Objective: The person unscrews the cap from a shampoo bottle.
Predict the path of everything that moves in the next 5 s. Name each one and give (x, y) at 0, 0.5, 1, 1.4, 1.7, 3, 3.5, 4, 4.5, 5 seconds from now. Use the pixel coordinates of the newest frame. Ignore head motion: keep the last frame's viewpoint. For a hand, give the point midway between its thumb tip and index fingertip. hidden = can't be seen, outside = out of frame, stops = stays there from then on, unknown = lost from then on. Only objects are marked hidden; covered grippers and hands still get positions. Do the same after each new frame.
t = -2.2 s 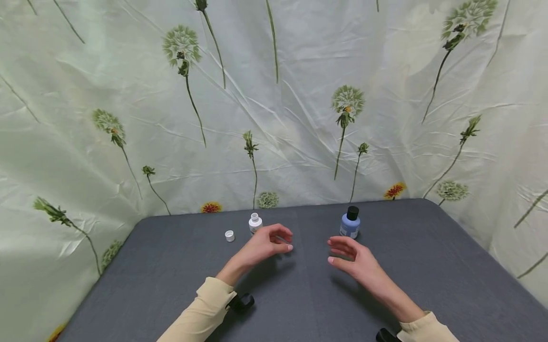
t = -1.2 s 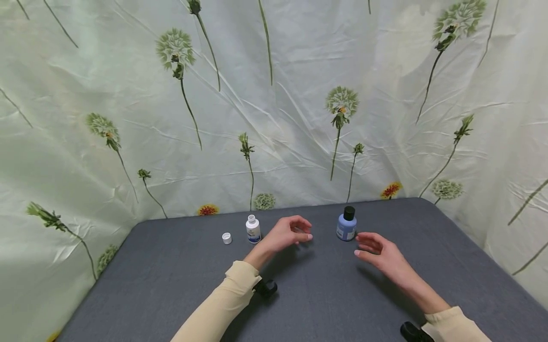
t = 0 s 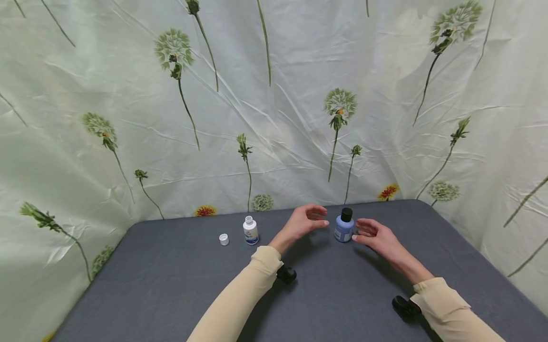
blue shampoo bottle: (344, 228) (344, 228) (345, 228) (345, 228) (344, 228) (331, 230) (322, 230) (312, 233) (305, 236) (300, 243)
black bottle cap: (346, 214) (346, 214) (347, 214) (347, 214) (346, 214) (332, 213) (323, 213) (313, 216) (305, 219) (299, 225)
left hand: (327, 218) (337, 214) (344, 213) (345, 214) (345, 214) (330, 213) (320, 213) (310, 216) (301, 220) (297, 225)
right hand: (353, 229) (347, 227) (343, 228) (343, 228) (342, 228) (328, 229) (319, 230) (309, 232) (301, 236) (296, 242)

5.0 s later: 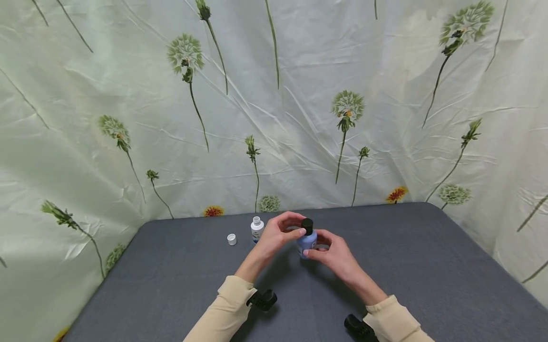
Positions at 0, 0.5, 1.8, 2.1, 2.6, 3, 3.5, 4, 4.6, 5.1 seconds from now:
blue shampoo bottle: (307, 243) (304, 249) (306, 259) (304, 259) (308, 257) (306, 258) stops
black bottle cap: (307, 226) (303, 231) (298, 242) (297, 242) (295, 244) stops
left hand: (304, 226) (299, 232) (298, 239) (301, 242) (295, 243) stops
right hand: (304, 243) (299, 249) (300, 258) (299, 258) (301, 256) (299, 257) stops

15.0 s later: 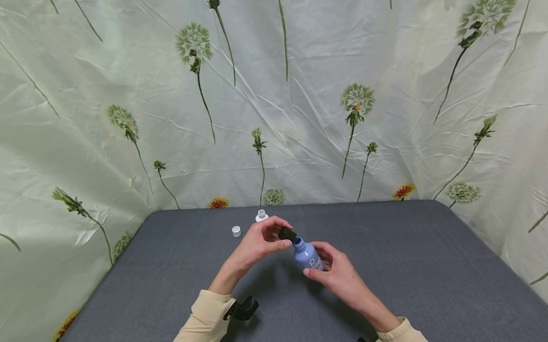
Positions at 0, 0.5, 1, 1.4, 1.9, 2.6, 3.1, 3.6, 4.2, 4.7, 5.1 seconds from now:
blue shampoo bottle: (307, 256) (309, 255) (310, 254) (312, 251) (313, 252) (317, 248) (326, 241) (335, 236) (349, 229) (359, 226) (363, 224)
black bottle cap: (288, 235) (287, 236) (287, 234) (286, 235) (286, 235) (289, 239) (299, 235) (309, 234) (321, 233) (332, 231) (335, 230)
left hand: (290, 238) (288, 239) (288, 235) (290, 236) (289, 238) (291, 243) (302, 240) (311, 238) (324, 237) (334, 235) (337, 235)
right hand: (303, 258) (304, 257) (306, 255) (308, 253) (309, 252) (313, 248) (323, 240) (333, 235) (349, 230) (358, 227) (361, 225)

